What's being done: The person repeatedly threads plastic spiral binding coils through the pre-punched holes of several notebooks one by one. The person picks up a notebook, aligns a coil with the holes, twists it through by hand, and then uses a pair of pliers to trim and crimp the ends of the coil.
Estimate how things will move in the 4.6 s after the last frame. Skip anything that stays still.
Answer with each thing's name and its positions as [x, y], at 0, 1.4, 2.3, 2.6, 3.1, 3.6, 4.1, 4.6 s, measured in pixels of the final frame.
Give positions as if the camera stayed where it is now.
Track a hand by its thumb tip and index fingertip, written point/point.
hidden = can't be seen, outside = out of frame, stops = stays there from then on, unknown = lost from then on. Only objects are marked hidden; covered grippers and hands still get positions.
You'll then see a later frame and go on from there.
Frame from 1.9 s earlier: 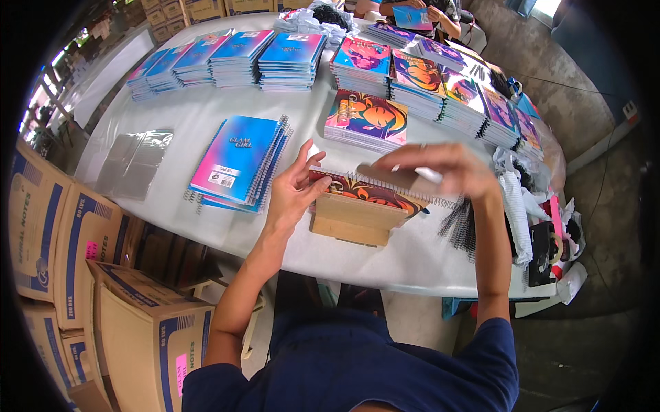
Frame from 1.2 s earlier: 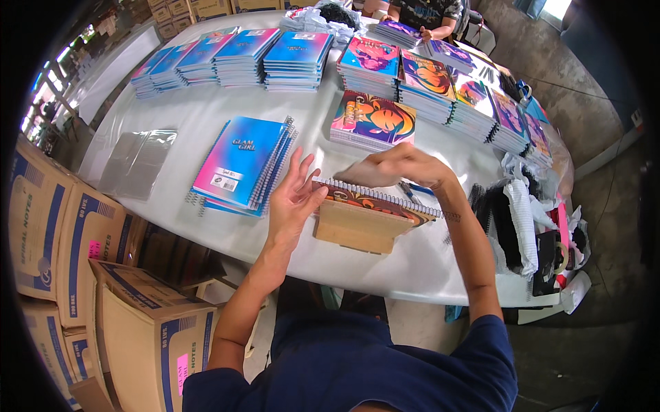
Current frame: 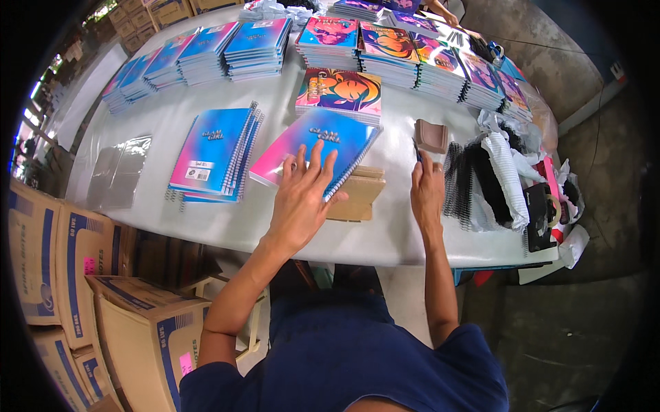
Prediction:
colorful Glam Girl notebook: [316, 152] [206, 110] [208, 111] [219, 143] [209, 143] stops
colorful Glam Girl notebook: [339, 91] [339, 91] [339, 91] [339, 91] [348, 93] [347, 78] [344, 138] [329, 169]
blue-handled pliers: [419, 156] [341, 165] [391, 164] stops
black spiral coil: [353, 165] [196, 79] [205, 106] [187, 145] stops
left hand: [339, 189]/[336, 150] [153, 124]/[153, 94] [159, 103]/[175, 91] [202, 141]/[196, 127] [251, 115]/[249, 88] [295, 99]/[266, 73] [285, 145]/[287, 126] [307, 179]/[272, 142]
right hand: [415, 166]/[422, 152] [350, 181]/[358, 161] [232, 130]/[224, 113] [333, 97]/[337, 85] [380, 102]/[390, 110] [391, 91]/[399, 97] [388, 143]/[387, 135] [383, 197]/[372, 175]

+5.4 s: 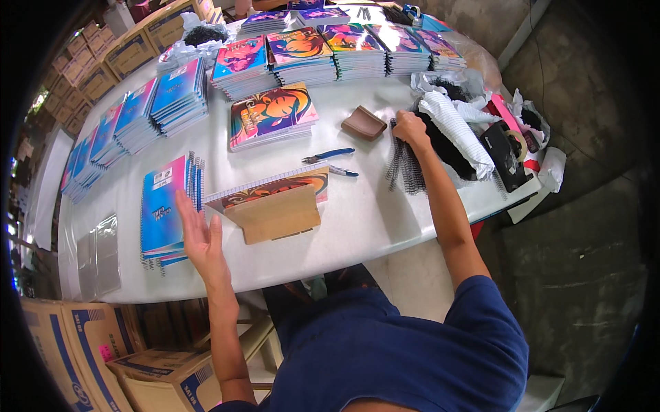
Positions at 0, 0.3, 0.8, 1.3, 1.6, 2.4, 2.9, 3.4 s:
colorful Glam Girl notebook: [270, 191] [269, 190] [292, 183] [253, 195] [252, 194] [252, 197] [263, 193] [263, 192]
brown leather pad: [364, 124] [364, 124] [364, 124] [364, 124] [364, 124] [360, 129] [322, 158] [313, 158]
black spiral coil: hidden [392, 152] [396, 153] [368, 159] [364, 164] [366, 155] [362, 185] [367, 167]
left hand: [215, 214]/[178, 193] [224, 200]/[186, 172] [295, 173]/[271, 128] [331, 173]/[314, 141] [328, 175]/[315, 141] [333, 192]/[325, 141] [312, 188]/[280, 125] [311, 185]/[281, 121]
right hand: [401, 127]/[401, 121] [388, 131]/[397, 123] [390, 122]/[386, 120] [336, 164]/[329, 157] [336, 167]/[332, 159] [374, 136]/[358, 125] [341, 145]/[319, 149] [334, 155]/[313, 154]

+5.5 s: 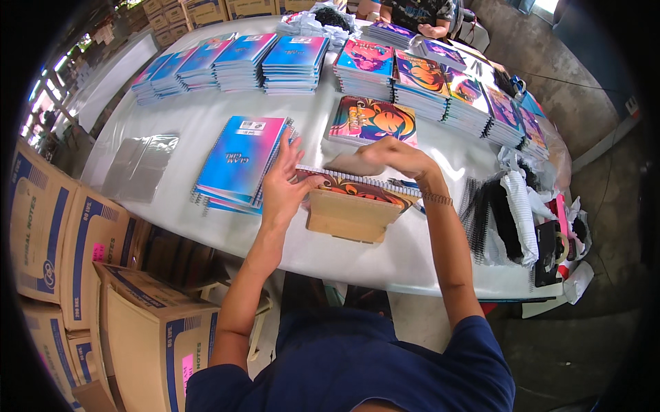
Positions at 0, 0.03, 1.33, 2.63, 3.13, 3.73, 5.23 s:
colorful Glam Girl notebook: [356, 192] [355, 191] [354, 188] [241, 154] stops
colorful Glam Girl notebook: [374, 121] [374, 121] [374, 121] [374, 121] [388, 122] [387, 181] [342, 187]
brown leather pad: [354, 164] [359, 158] [456, 177] stops
blue-handled pliers: [406, 190] [406, 190] [414, 190] [412, 207] stops
black spiral coil: [379, 183] [377, 184] [386, 207] [274, 161] [280, 158] stops
left hand: [326, 180]/[288, 131] [325, 180]/[287, 132] [364, 223]/[371, 180] [260, 199]/[261, 161] [301, 170]/[302, 129] [329, 148]/[332, 118] [413, 200]/[419, 172]
right hand: [370, 159]/[359, 160] [382, 146]/[362, 154] [407, 202]/[412, 182] [410, 162]/[415, 154] [414, 136]/[424, 137] [403, 207]/[414, 187] [433, 201]/[428, 193]

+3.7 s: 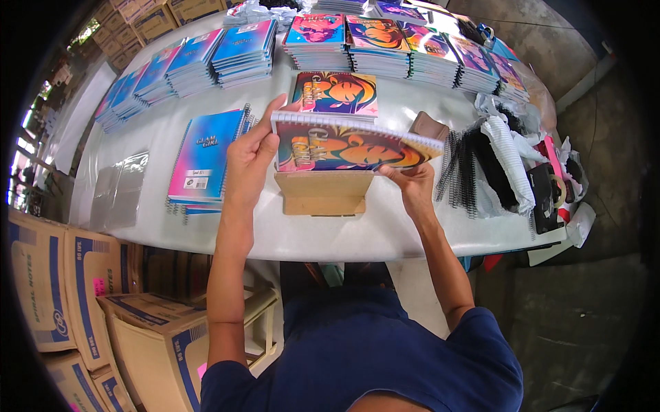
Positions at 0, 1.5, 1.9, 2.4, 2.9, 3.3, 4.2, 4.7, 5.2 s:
colorful Glam Girl notebook: [353, 147] [308, 164] [309, 164] [317, 169] [327, 167] [325, 167] [324, 169] [330, 170] [333, 169]
brown leather pad: [429, 128] [429, 128] [429, 128] [422, 136] [391, 150] [387, 142] [386, 155] [362, 152] [340, 148]
black spiral coil: hidden [430, 162] [427, 168] [423, 178] [423, 165] [427, 185] [417, 172] [394, 166] [380, 163]
left hand: [280, 128]/[279, 96] [385, 161]/[386, 131] [382, 163]/[388, 132] [402, 182]/[405, 143] [383, 171]/[373, 106] [376, 170]/[370, 104] [366, 176]/[357, 112] [345, 174]/[333, 104] [321, 173]/[310, 110]
right hand: [378, 171]/[386, 148] [407, 158]/[399, 151] [406, 166]/[402, 157] [434, 145]/[418, 125] [412, 147]/[397, 145] [411, 147]/[399, 153] [400, 147]/[383, 147] [382, 139]/[363, 142] [358, 136]/[340, 141]

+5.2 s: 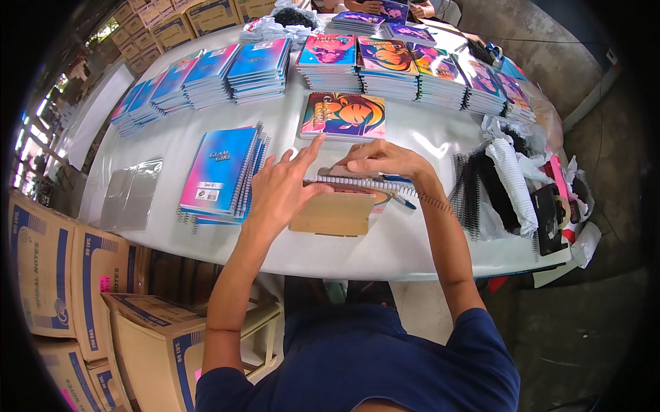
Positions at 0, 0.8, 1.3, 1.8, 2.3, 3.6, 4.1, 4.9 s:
colorful Glam Girl notebook: [338, 190] [336, 186] [338, 187] [317, 165] [311, 170] [242, 128] [215, 172] [216, 166]
colorful Glam Girl notebook: [343, 115] [343, 115] [343, 115] [343, 115] [343, 115] [343, 115] [343, 115] [357, 107]
brown leather pad: [345, 170] [334, 150] [310, 161] [424, 151] [431, 154] stops
blue-handled pliers: [397, 191] [397, 191] [397, 191] [397, 191] [393, 195] [397, 174] stops
black spiral coil: [384, 185] [355, 176] [343, 176] [330, 141] [350, 179] [231, 108] [184, 178] [190, 166]
left hand: [326, 193]/[318, 133] [304, 181]/[262, 136] [299, 177]/[254, 138] [264, 127]/[281, 112] [337, 209]/[337, 173] [192, 151]/[191, 112] [193, 157]/[188, 142] [263, 125]/[248, 100]
right hand: [363, 159]/[347, 163] [341, 137]/[327, 152] [313, 156]/[313, 159] [420, 162]/[424, 152] [390, 213]/[391, 193] [332, 146]/[341, 116] [242, 184]/[231, 164] [386, 118]/[395, 120]

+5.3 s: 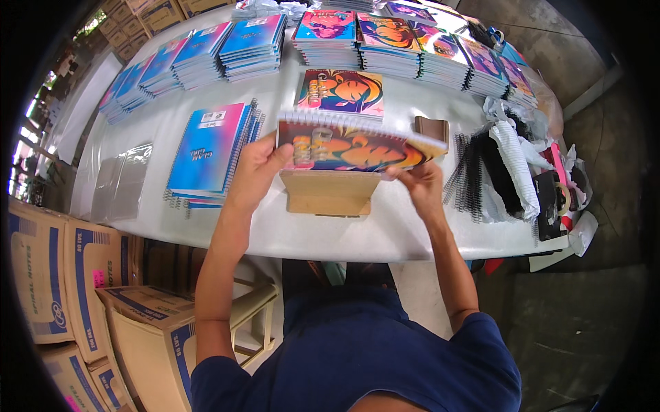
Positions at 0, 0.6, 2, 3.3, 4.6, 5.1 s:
colorful Glam Girl notebook: [357, 146] [332, 164] [323, 170] [322, 168] [339, 167] [337, 165]
brown leather pad: [432, 129] [432, 129] [432, 129] [388, 151] [368, 129] [351, 132]
black spiral coil: hidden [455, 178] [432, 158] [418, 172] [393, 156] [375, 157]
left hand: [288, 146]/[295, 129] [267, 171]/[237, 135] [386, 166]/[390, 135] [378, 175]/[377, 109] [333, 169]/[323, 99] [312, 165]/[292, 100]
right hand: [387, 172]/[391, 150] [456, 138]/[459, 135] [410, 162]/[405, 151] [412, 148]/[395, 147] [388, 123]/[361, 126] [356, 127]/[341, 132]

